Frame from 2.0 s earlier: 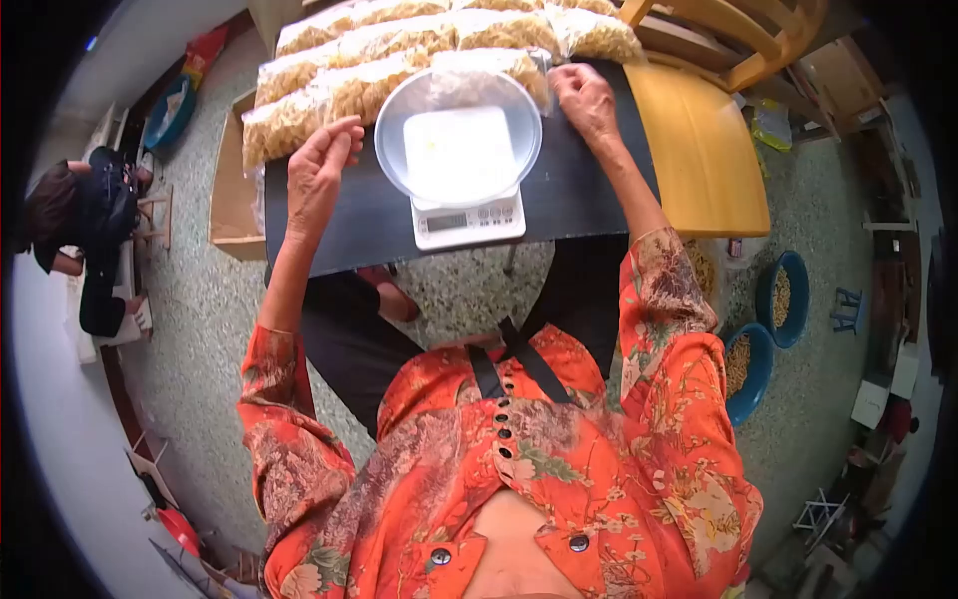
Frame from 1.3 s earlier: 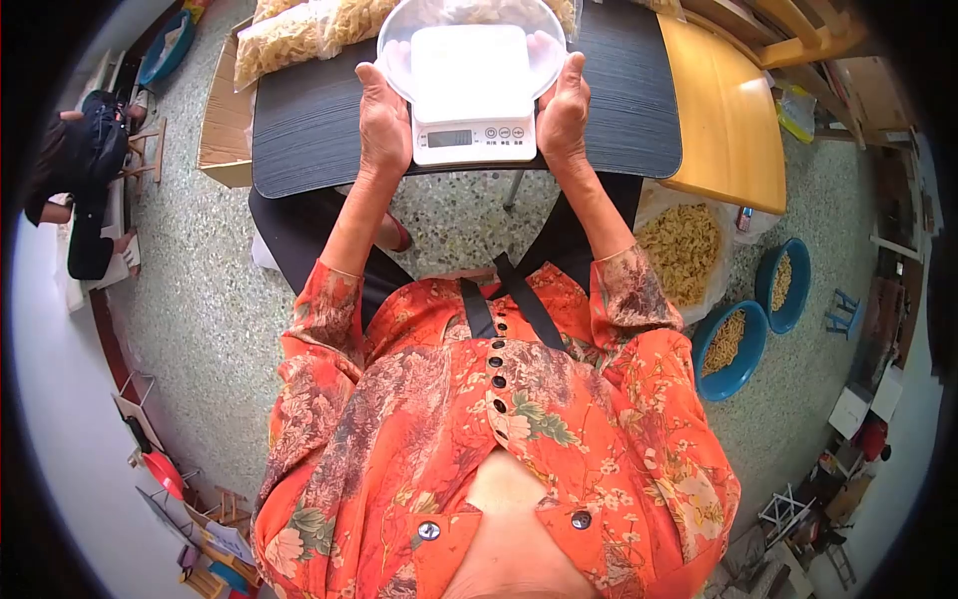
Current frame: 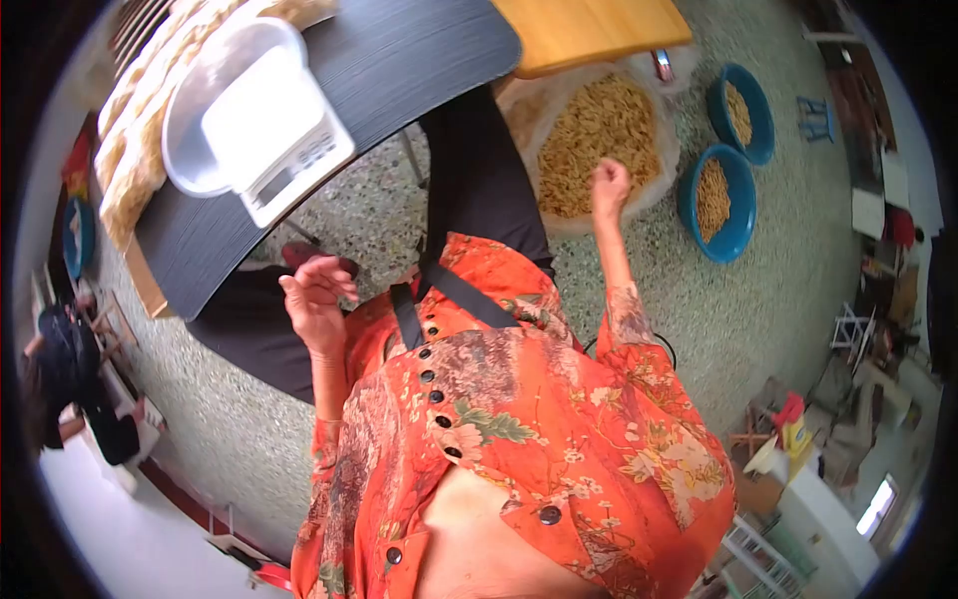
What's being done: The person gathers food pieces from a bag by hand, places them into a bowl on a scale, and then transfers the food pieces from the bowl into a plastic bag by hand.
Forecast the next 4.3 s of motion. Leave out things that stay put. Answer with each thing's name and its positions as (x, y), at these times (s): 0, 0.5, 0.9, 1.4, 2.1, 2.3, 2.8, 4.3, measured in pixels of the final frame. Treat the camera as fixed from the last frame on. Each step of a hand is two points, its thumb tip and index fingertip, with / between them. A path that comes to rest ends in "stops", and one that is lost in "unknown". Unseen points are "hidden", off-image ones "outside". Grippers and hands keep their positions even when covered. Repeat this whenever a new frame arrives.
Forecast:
large handful of yellow food strips: hidden hidden hidden hidden hidden (573, 150) (604, 138) (688, 117)
left hand: (274, 280)/(329, 260) (296, 256)/(338, 247) (307, 259)/(346, 251) (328, 260)/(351, 259) (345, 259)/(363, 258) (349, 256)/(365, 255) (353, 255)/(365, 254) (361, 239)/(374, 239)
right hand: (597, 164)/(598, 161) (568, 150)/(591, 124) (547, 148)/(568, 113) (561, 160)/(566, 123) (555, 172)/(560, 130) (562, 165)/(564, 135) (602, 154)/(617, 131) (703, 126)/(708, 104)

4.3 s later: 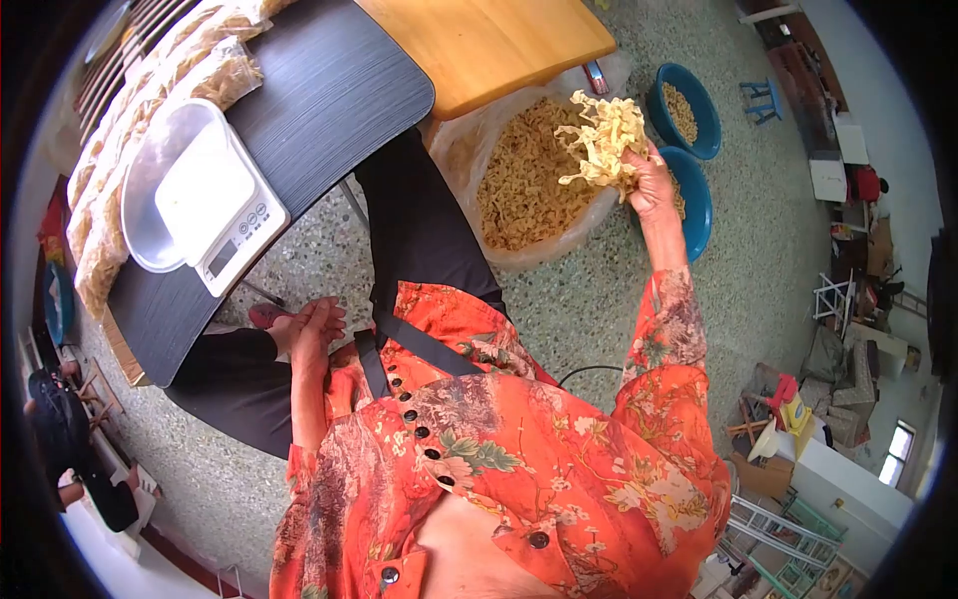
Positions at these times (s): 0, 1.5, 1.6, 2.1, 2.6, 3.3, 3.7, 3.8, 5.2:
large handful of yellow food strips: (605, 141) (209, 107) (181, 147) (188, 188) (198, 211) (202, 196) stops
left hand: (321, 301)/(332, 300) (70, 223)/(106, 137) (71, 200)/(121, 125) (106, 165)/(163, 127) (123, 157)/(176, 124) (128, 134)/(170, 128) (81, 204)/(131, 154) (86, 280)/(111, 201) (361, 296)/(361, 307)
right hand: (617, 148)/(622, 125) (213, 99)/(208, 57) (192, 150)/(177, 107) (209, 187)/(170, 154) (222, 193)/(167, 178) (197, 83)/(189, 70) (335, 173)/(328, 150) (332, 174)/(327, 157) (549, 205)/(550, 202)

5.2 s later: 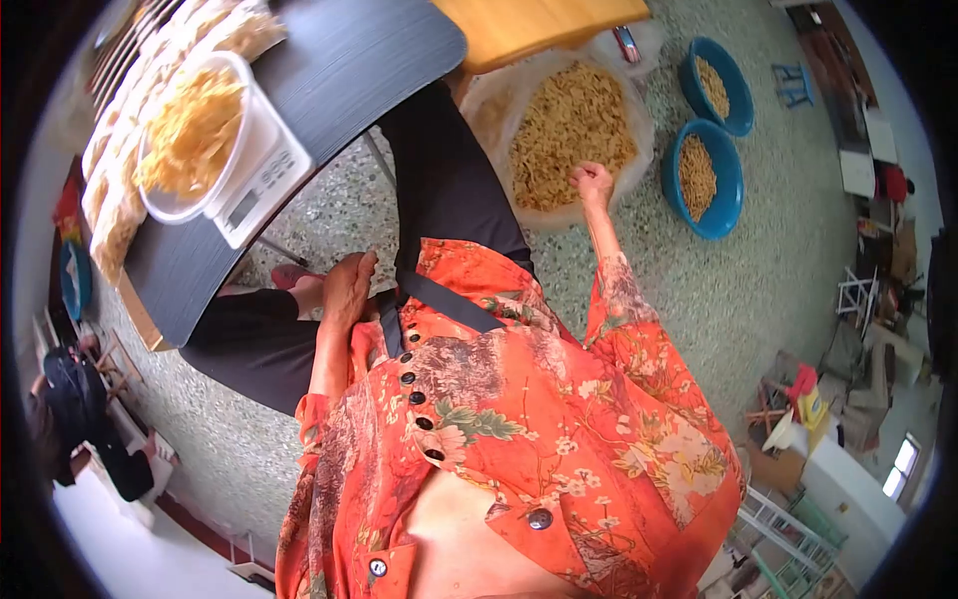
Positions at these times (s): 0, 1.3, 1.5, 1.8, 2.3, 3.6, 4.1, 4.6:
small handful of yellow food strips: hidden (591, 150) (604, 136) (617, 116) outside hidden hidden hidden
left hand: (369, 254)/(371, 267) (371, 269)/(368, 268) (372, 269)/(367, 266) (365, 273)/(359, 271) (341, 279)/(318, 272) (221, 156)/(155, 131) (122, 203)/(128, 147) (119, 264)/(126, 198)
right hand: (576, 165)/(578, 162) (596, 150)/(599, 147) (615, 138)/(617, 135) (630, 126)/(637, 123) outside (176, 111)/(164, 110) (223, 48)/(210, 47) (303, 69)/(290, 64)

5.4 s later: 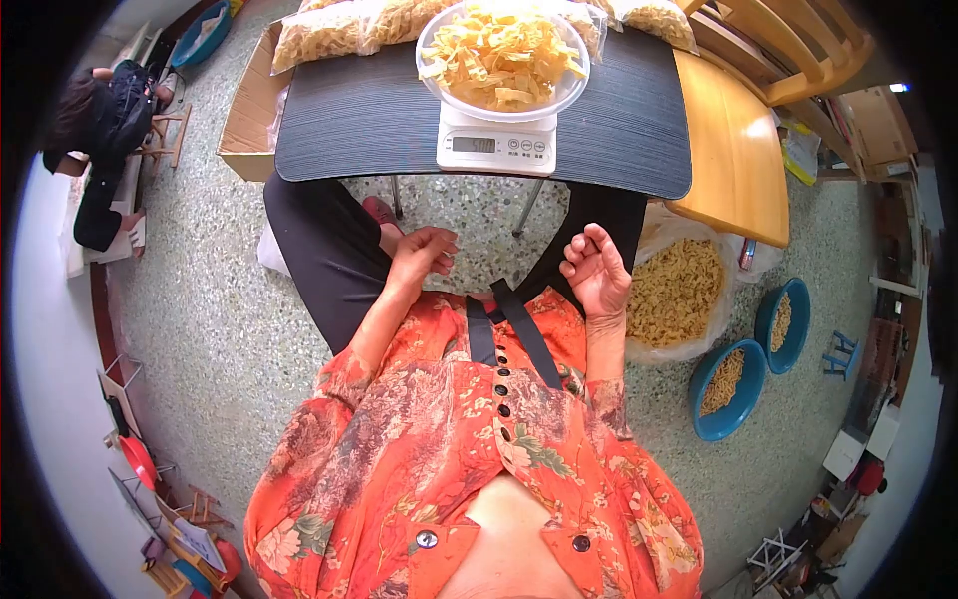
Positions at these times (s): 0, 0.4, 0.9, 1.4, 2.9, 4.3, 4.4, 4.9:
clear zip plastic bag: hidden hidden hidden hidden hidden (408, 234) (428, 236) (463, 226)
clear zip plastic bag: hidden hidden hidden hidden hidden (392, 230) (415, 231) (455, 229)
left hand: (449, 237)/(455, 239) (455, 233)/(459, 233) (264, 286)/(271, 289) (320, 250)/(325, 254) (302, 245)/(301, 249) (336, 251)/(343, 240) (338, 240)/(343, 232) (445, 235)/(435, 227)
right hand: (613, 244)/(589, 229) (622, 249)/(599, 226) (683, 235)/(659, 206) (687, 223)/(659, 194) (684, 226)/(659, 201) (446, 254)/(450, 256) (464, 255)/(470, 254) (456, 255)/(485, 260)

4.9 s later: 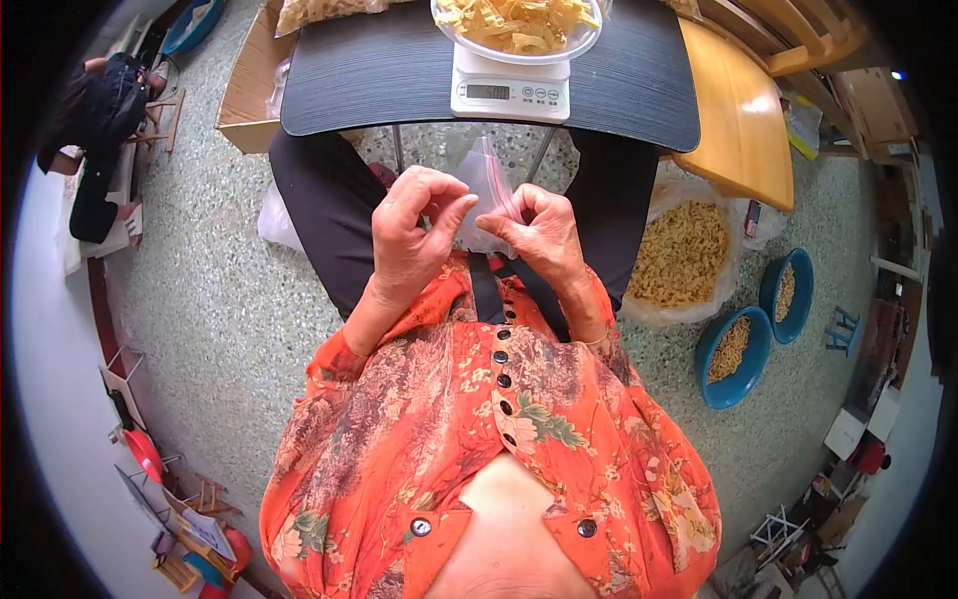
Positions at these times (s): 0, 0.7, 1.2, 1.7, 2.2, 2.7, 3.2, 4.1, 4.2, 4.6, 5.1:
clear zip plastic bag: (488, 192) (421, 209) (401, 180) (409, 180) (413, 198) (447, 207) (470, 210) (477, 190) (481, 192) (492, 212) (512, 207)
clear zip plastic bag: (479, 195) (409, 218) (229, 214) (285, 205) hidden hidden hidden hidden hidden hidden hidden
left hand: (470, 202)/(461, 193) (393, 216)/(395, 224) (207, 260)/(206, 266) (277, 206)/(274, 208) (332, 212)/(327, 215) (356, 209)/(353, 203) (462, 237)/(471, 216) (472, 214)/(473, 208) (471, 213)/(473, 207) (437, 237)/(458, 221) (471, 235)/(494, 222)
right hand: (479, 222)/(509, 226) (433, 200)/(428, 222) (424, 205)/(426, 201) (445, 217)/(466, 212) (449, 236)/(457, 229) (468, 229)/(482, 228) (478, 223)/(487, 229) (494, 235)/(494, 211) (499, 227)/(496, 209) (522, 225)/(515, 219) (557, 208)/(551, 182)

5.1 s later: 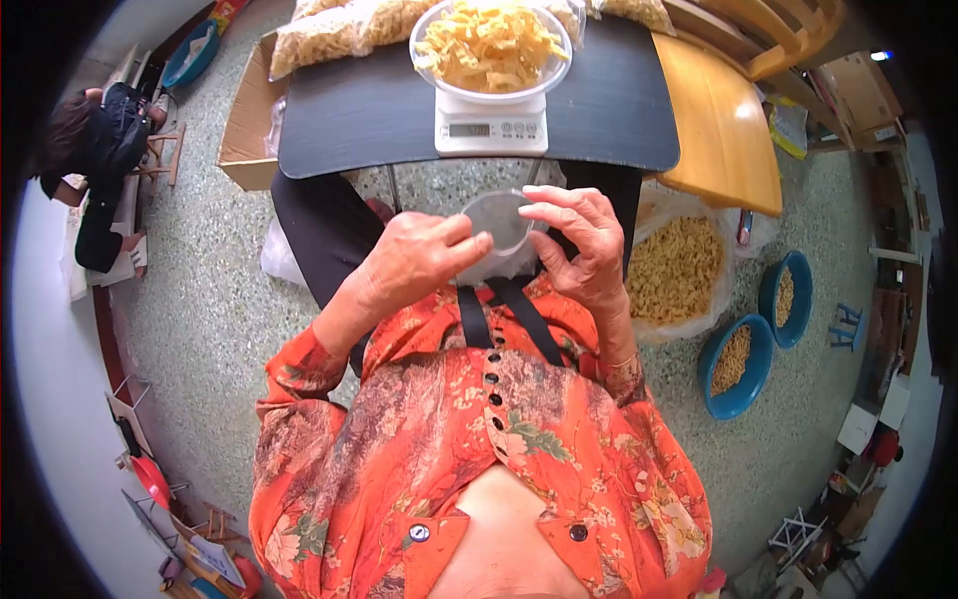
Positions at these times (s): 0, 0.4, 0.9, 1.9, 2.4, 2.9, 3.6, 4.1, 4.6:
clear zip plastic bag: (497, 234) (507, 216) (493, 220) (461, 206) (386, 189) (290, 80) (337, 86) (341, 75) (351, 73)
small pinch of yellow food: hidden hidden hidden hidden hidden hidden hidden (553, 3) outside
left hand: (462, 262)/(482, 248) (473, 259)/(481, 248) (467, 261)/(470, 254) (457, 255)/(457, 249) (370, 241)/(384, 224) (282, 132)/(274, 118) (331, 137)/(324, 123) (335, 128)/(333, 112) (335, 110)/(333, 99)
right hand: (539, 231)/(531, 207) (515, 242)/(516, 231) (523, 197)/(527, 174) (471, 251)/(473, 226) (449, 226)/(447, 203) (572, 7)/outside (539, 41)/(531, 12) (550, 8)/outside outside

